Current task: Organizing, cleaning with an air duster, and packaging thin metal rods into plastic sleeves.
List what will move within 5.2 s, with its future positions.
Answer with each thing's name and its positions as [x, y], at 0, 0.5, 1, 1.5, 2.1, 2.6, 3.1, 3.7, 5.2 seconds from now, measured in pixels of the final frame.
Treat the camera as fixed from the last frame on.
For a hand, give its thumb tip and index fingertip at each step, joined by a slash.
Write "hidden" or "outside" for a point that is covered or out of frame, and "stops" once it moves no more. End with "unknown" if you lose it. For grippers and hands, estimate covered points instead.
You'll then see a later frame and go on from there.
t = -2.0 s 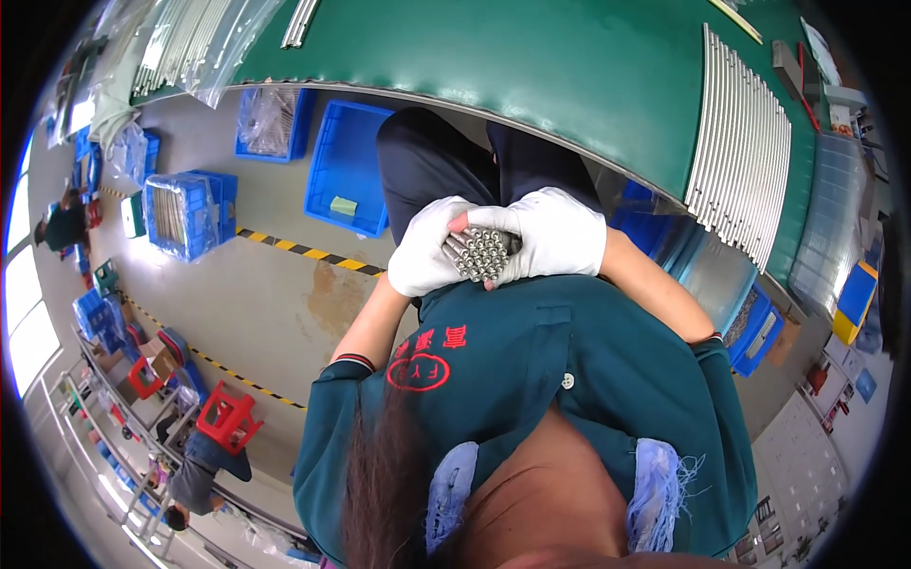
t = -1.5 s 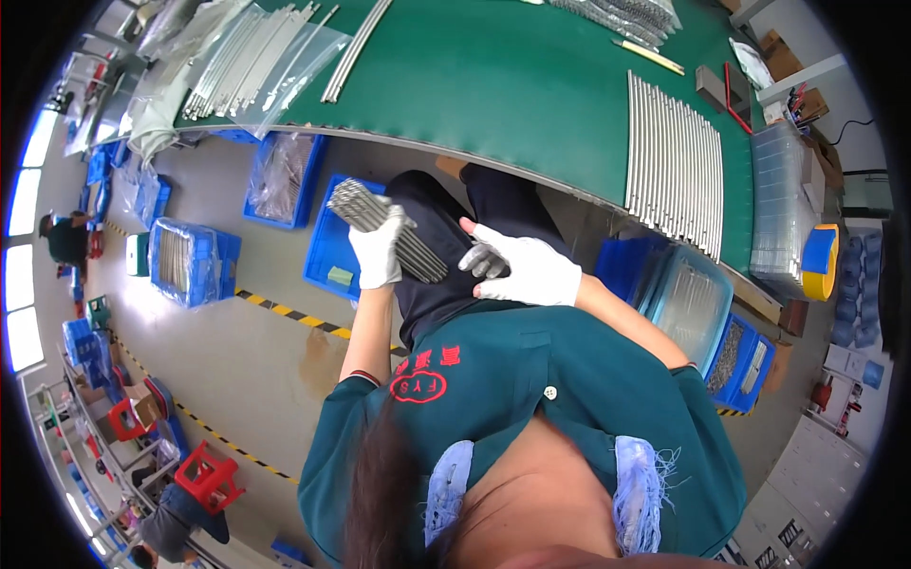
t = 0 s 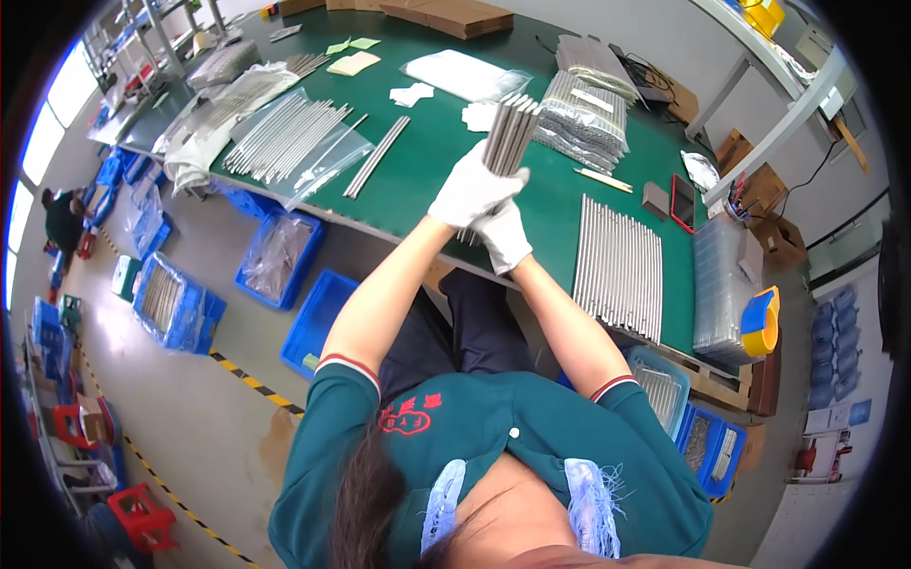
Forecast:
bundle of thin metal rods: [497, 164] [516, 206] [516, 206] [482, 203] [476, 203] [476, 219] [462, 221] [449, 195] [449, 195]
bundle of thin metal rods: [621, 267] [621, 267] [621, 267] [621, 267] [621, 267] [621, 267] [621, 267] [621, 267] [567, 262]
clear plastic sleeve: [296, 145] [296, 145] [308, 134] [425, 132] [479, 172] [482, 216] [471, 228] [451, 206] [440, 214]
left hand: [526, 176]/[505, 156] [423, 162]/[391, 143] [323, 146]/[315, 148] [451, 127]/[444, 128] [518, 236]/[518, 222] [513, 281]/[532, 254] [473, 277]/[470, 280] [406, 245]/[426, 247] [571, 204]/[567, 193]
right hand: [459, 211]/[472, 183] [526, 207]/[503, 202] [521, 210]/[498, 205] [479, 229]/[461, 223] [474, 236]/[467, 231] [476, 228]/[468, 233] [497, 235]/[516, 200] [523, 327]/[510, 284] [579, 221]/[587, 199]

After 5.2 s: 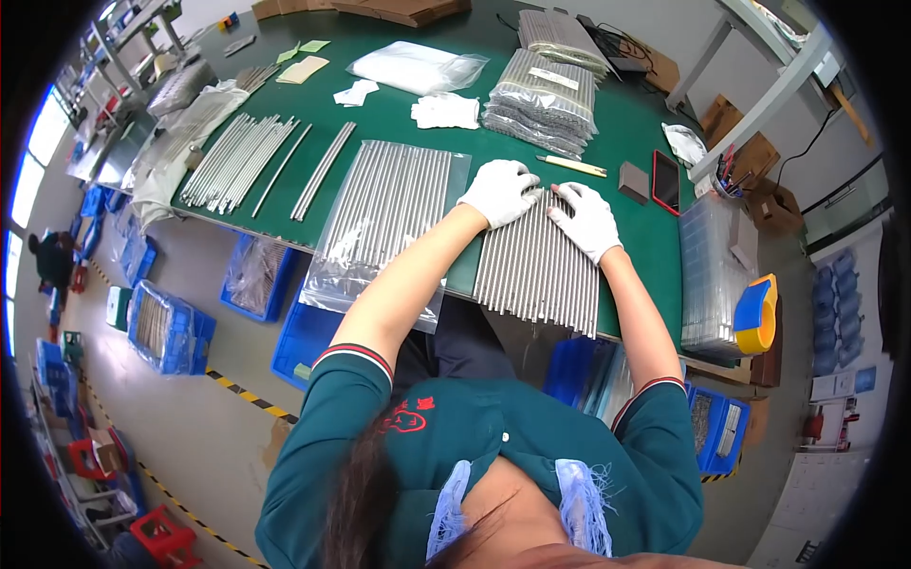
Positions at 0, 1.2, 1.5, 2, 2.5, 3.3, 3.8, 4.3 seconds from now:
bundle of thin metal rods: [539, 256] [539, 283] [524, 285] [519, 169] [507, 196] [522, 180] [511, 307] [454, 345]
left hand: [539, 193]/[535, 180] [505, 300]/[538, 293] [527, 330]/[557, 322] [555, 165]/[544, 133] [534, 198]/[527, 162] [524, 238]/[524, 205] [491, 327]/[497, 268] [432, 349]/[435, 332]
right hand: [550, 211]/[558, 185] [581, 317]/[563, 280] [520, 314]/[517, 267] [488, 211]/[488, 172] [515, 229]/[516, 153] [485, 169]/[518, 128] [486, 321]/[517, 249] [469, 336]/[468, 328]

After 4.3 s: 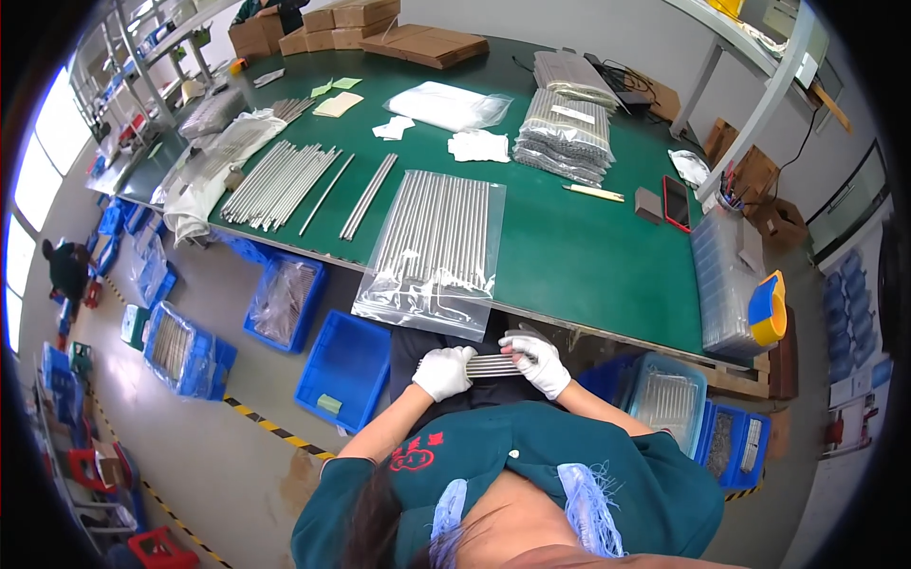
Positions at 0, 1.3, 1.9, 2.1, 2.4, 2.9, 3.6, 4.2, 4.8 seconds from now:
red air duster gun: hidden [608, 487] [685, 435] [613, 413] [591, 389] [587, 387] [596, 382] [598, 386] [598, 392]
left hand: [467, 373]/[469, 357] [500, 361]/[506, 344] [501, 365]/[508, 345] [501, 365]/[514, 350] stops
right hand: [507, 355]/[503, 349] [594, 489]/[601, 489] [671, 436]/[673, 426] [612, 426]/[615, 402] [589, 401]/[589, 390] [587, 396]/[581, 395] [590, 396]/[588, 402] [590, 401]/[586, 407] [592, 402]/[591, 411]

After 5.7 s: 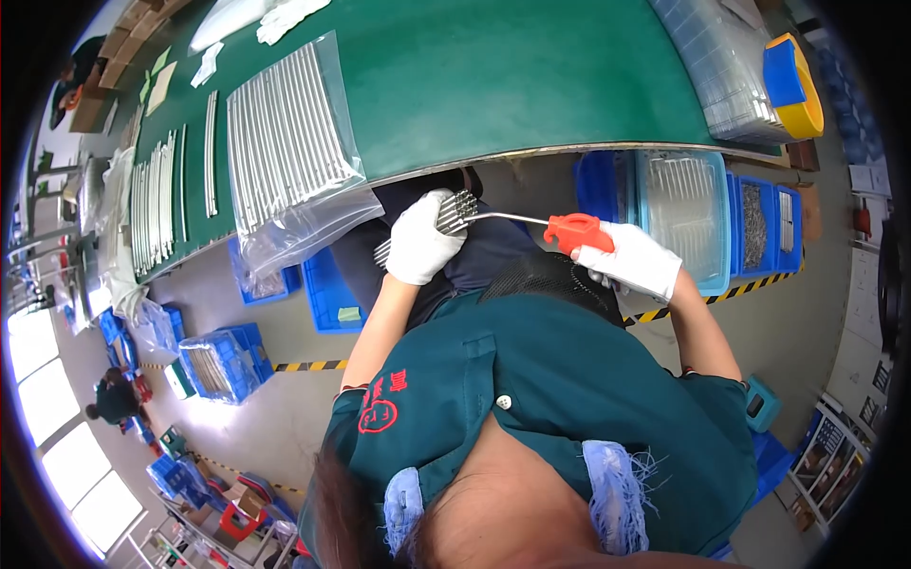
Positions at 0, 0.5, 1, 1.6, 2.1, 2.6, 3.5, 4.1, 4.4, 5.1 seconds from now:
bundle of thin metal rods: [427, 229] [429, 230] [429, 229] [433, 226] [437, 222] [441, 218] [432, 228] [444, 202] [438, 198] [437, 223]
red air duster gun: [576, 233] [577, 221] [574, 221] [573, 219] [574, 211] [599, 225] [656, 289] hidden hidden hidden
left hand: [464, 218]/[453, 195] [468, 216]/[457, 194] [462, 218]/[454, 191] [461, 230]/[462, 207] [460, 228]/[462, 206] [462, 226]/[470, 202] [472, 214]/[467, 200] [483, 199]/[478, 177] [480, 190]/[473, 173] [474, 211]/[467, 195]
right hand: [571, 255]/[574, 253] [571, 245]/[573, 230] [572, 240]/[573, 235] [569, 238]/[571, 239] [568, 234]/[573, 231] [589, 244]/[593, 244] [649, 283]/[654, 286] [581, 181]/[583, 183] [479, 123]/[474, 146] [517, 192]/[510, 193]

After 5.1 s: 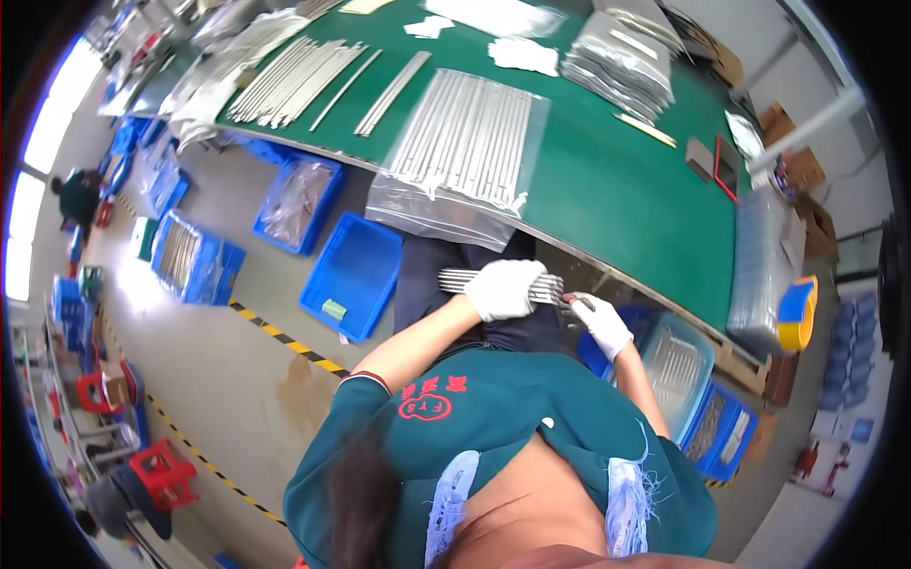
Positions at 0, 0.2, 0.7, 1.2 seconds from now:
bundle of thin metal rods: [501, 286] [495, 273] [441, 287] [450, 281]
left hand: [536, 295]/[537, 280] [521, 287]/[522, 258] [463, 291]/[450, 267] [479, 290]/[449, 255]
right hand: [570, 301]/[560, 299] [593, 289]/[579, 286] [481, 235]/[472, 219] [448, 305]/[443, 248]

